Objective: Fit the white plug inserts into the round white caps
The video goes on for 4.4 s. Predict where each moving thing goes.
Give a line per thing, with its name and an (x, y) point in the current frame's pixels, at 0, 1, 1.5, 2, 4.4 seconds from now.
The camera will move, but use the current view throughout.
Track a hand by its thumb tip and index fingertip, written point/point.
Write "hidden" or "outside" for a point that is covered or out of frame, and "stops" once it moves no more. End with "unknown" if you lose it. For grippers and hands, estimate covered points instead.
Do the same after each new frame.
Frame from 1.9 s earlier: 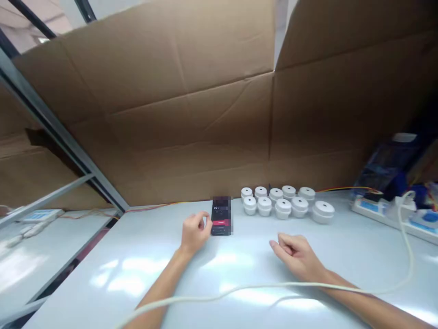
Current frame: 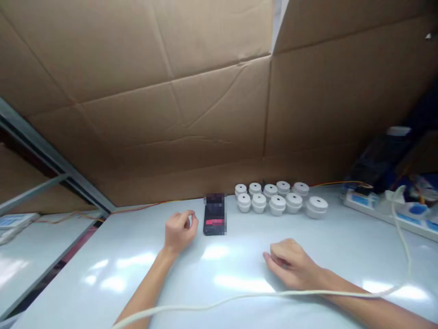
round white cap: (244, 202) (238, 216) (251, 259) (244, 250) hidden
round white cap: (240, 190) (240, 190) (240, 190) (240, 190) (255, 250)
white plug insert: hidden hidden (241, 266) (230, 248) (228, 197)
left hand: (193, 216)/(196, 218) (216, 238)/(221, 239) (255, 276)/(250, 245) (230, 233)/(230, 252) unknown
right hand: (267, 255)/(284, 272) (240, 225)/(236, 216) unknown

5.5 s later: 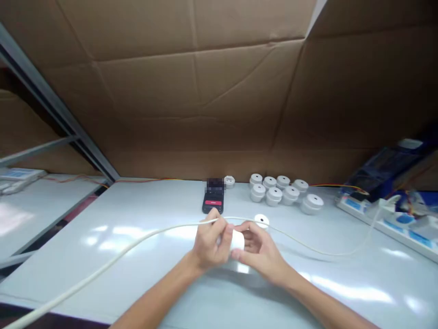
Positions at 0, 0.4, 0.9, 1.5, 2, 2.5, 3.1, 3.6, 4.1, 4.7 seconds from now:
round white cap: (237, 241) (236, 237) (241, 243) (248, 253) (241, 268) (237, 267) (236, 272) (231, 251) (231, 229) (231, 229)
round white cap: (258, 192) (258, 192) (258, 192) (258, 192) (258, 192) (258, 192) (258, 192) (258, 192) (256, 203) (252, 221)
white plug insert: hidden (227, 237) (225, 254) (229, 224) (234, 226) (232, 223) (232, 195) (229, 189) stops
left hand: (230, 226)/(226, 241) (238, 214)/(234, 230) (242, 264)/(245, 247) (240, 240)/(237, 227) (240, 235)/(237, 222) (238, 230)/(231, 226) (237, 215)/(231, 198) (235, 198)/(231, 196) unknown
right hand: (233, 248)/(233, 238) (247, 243)/(236, 247) (249, 242)/(248, 254) (244, 263)/(245, 244) (235, 276)/(239, 267) (233, 277)/(236, 269) (233, 284)/(232, 271) (238, 270)/(228, 260) (249, 223)/(253, 201) (253, 210)/(250, 223)

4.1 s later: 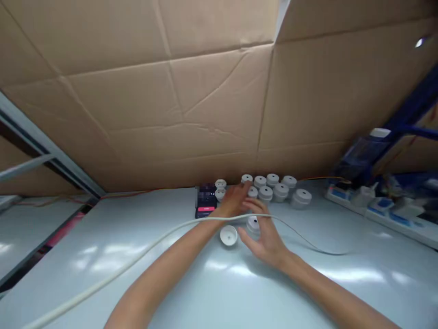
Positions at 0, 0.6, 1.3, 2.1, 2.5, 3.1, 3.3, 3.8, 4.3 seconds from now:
round white cap: (247, 205) (243, 226) (242, 220) (243, 226) (248, 221) stops
round white cap: (247, 179) (247, 179) (247, 179) (247, 179) (247, 179) (247, 179) (247, 179) (249, 181) (245, 208)
white plug insert: hidden (234, 228) (212, 218) (225, 207) (236, 201) (234, 187) (235, 186) stops
right hand: (242, 228)/(243, 205) (244, 213)/(243, 227) (244, 229)/(236, 227) (246, 232)/(233, 220) (248, 226)/(239, 220) (249, 226)/(241, 221) (249, 226)/(241, 221) (246, 227)/(239, 213) (250, 212)/(250, 205)

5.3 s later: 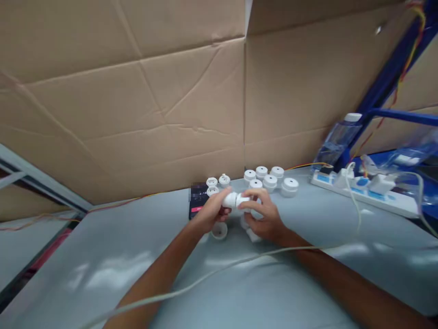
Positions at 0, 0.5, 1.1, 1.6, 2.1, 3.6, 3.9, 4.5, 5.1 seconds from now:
round white cap: (242, 201) (249, 207) (258, 215) stops
round white cap: (256, 186) (256, 186) (256, 187) (253, 189) (256, 199) (256, 200) stops
round white cap: (250, 175) (250, 175) (250, 175) (250, 175) (250, 175) (250, 175) (253, 176) (274, 195) (271, 201)
white plug insert: (230, 200) (236, 184) (239, 179) stops
white plug insert: hidden hidden hidden (246, 193) (248, 199) (230, 189) (227, 188) stops
left hand: (232, 186)/(231, 197) (237, 193)/(236, 183) (240, 184)/(238, 176) (254, 197)/(254, 185) (252, 207)/(257, 202) (234, 190)/(228, 183) (256, 181)/(254, 171) (279, 205)/(271, 196) (247, 190)/(241, 179)
right hand: (251, 209)/(240, 208) (252, 207)/(248, 209) (254, 197)/(250, 182) (254, 187)/(253, 182) (254, 182)/(253, 204) (251, 201)/(248, 198) (258, 199)/(256, 197) (276, 182)/(273, 197) (277, 207)/(262, 198)

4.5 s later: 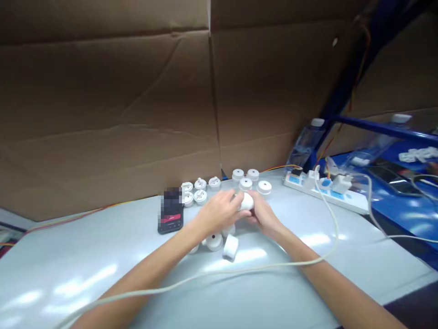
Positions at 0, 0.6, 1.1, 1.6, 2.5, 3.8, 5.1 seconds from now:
round white cap: (246, 201) (243, 207) (243, 211) stops
round white cap: (264, 188) (264, 188) (266, 186) (253, 185) (254, 190) (253, 204) (253, 204)
round white cap: (246, 185) (246, 185) (246, 185) hidden hidden (268, 179) (254, 189)
left hand: (249, 213)/(242, 202) (218, 198)/(213, 186) (212, 200)/(212, 192) (250, 194)/(251, 181) (224, 172)/(221, 162) (257, 192)/(256, 179) (249, 177)/(247, 184)
right hand: (247, 187)/(244, 204) (249, 213)/(235, 205) (247, 198)/(243, 179) (253, 185)/(251, 183) (256, 198)/(244, 189) (264, 179)/(264, 173) (255, 186)/(254, 186)

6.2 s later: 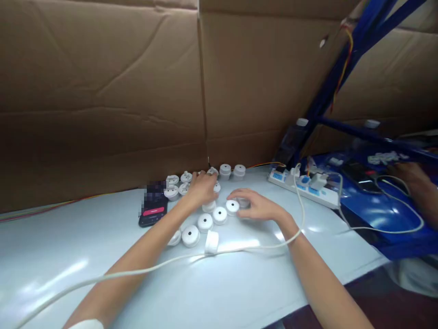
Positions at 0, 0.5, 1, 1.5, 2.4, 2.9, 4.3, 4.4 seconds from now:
round white cap: (240, 171) (238, 170) (242, 181) (251, 182) (242, 188) stops
round white cap: (225, 170) (225, 170) (225, 170) (225, 170) (225, 170) (244, 171) (255, 178) (252, 183)
white plug insert: hidden hidden hidden (224, 163) (228, 187) stops
left hand: (215, 193)/(217, 183) (219, 197)/(219, 182) (247, 188)/(240, 181) (221, 162)/(220, 160) (226, 190)/(228, 178) (241, 176)/(245, 169) (234, 147)/(237, 144) (233, 157)/(238, 149)
right hand: (237, 213)/(227, 201) (233, 173)/(234, 166) (242, 166)/(240, 183) (248, 182)/(239, 175) (238, 190)/(232, 183) (241, 174)/(245, 166) (257, 185)/(250, 182) (254, 188)/(246, 186)

